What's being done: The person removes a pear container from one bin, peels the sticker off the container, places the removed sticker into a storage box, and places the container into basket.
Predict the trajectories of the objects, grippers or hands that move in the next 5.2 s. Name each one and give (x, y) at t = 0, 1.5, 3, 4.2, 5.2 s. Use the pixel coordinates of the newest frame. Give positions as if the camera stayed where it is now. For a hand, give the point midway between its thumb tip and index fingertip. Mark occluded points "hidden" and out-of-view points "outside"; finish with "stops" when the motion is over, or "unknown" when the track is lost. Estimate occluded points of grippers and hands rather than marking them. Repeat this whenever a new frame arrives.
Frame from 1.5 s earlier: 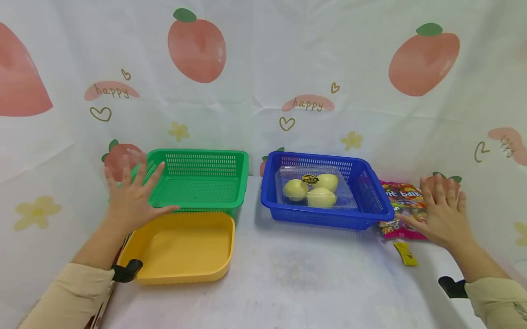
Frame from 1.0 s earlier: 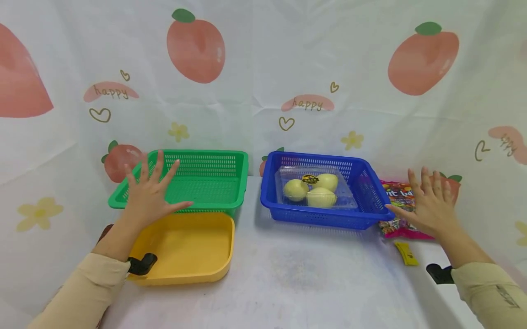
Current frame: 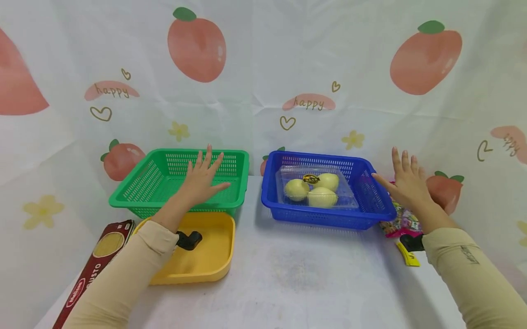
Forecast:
clear plastic container of pears: (316, 188) (316, 188) (313, 186) (318, 180) (322, 173)
black and gold sticker: (310, 178) (310, 178) (307, 175) (313, 169) (320, 159)
right hand: (385, 161) (340, 164) (332, 183) (343, 174) (354, 165)

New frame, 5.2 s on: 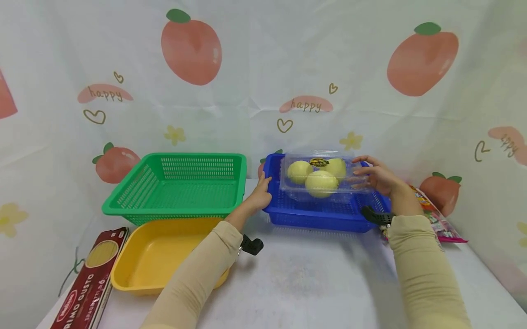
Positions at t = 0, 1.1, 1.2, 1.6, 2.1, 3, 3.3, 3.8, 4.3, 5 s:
clear plastic container of pears: (321, 175) (323, 179) (323, 180) (323, 182) (324, 188) (322, 213) (320, 227) (316, 258) (310, 271) (307, 276)
black and gold sticker: (319, 162) (322, 167) (323, 167) (322, 169) (322, 173) (315, 198) (313, 211) (310, 243) (304, 256) (300, 260)
left hand: (267, 186) (268, 177) (268, 172) (284, 163) (289, 173) (276, 202) unknown
right hand: (352, 167) (359, 172) (360, 173) (361, 176) (365, 182) (364, 207) (365, 222) (361, 252) (354, 268) (344, 274)

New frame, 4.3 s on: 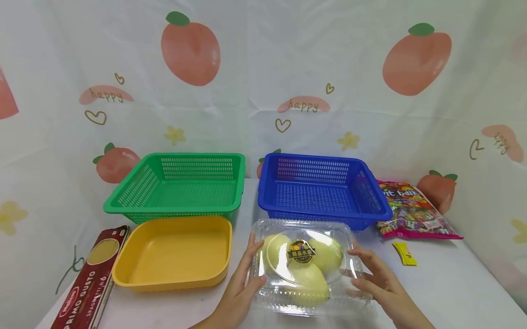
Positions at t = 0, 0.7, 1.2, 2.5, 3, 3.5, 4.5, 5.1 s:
right hand: (350, 263) (340, 269) (340, 271) (341, 251) (332, 241) (310, 239) (293, 242) (291, 248)

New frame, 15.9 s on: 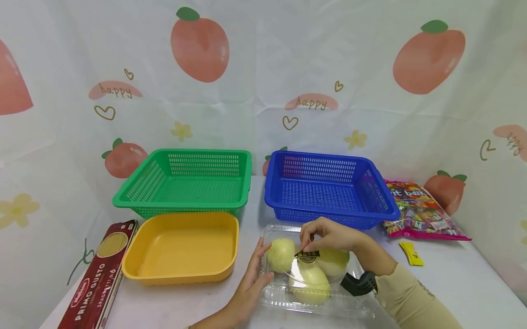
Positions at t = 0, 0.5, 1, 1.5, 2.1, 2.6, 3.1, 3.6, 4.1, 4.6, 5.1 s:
right hand: (302, 252) (305, 253) (307, 252) (308, 251) (310, 250) (311, 249) stops

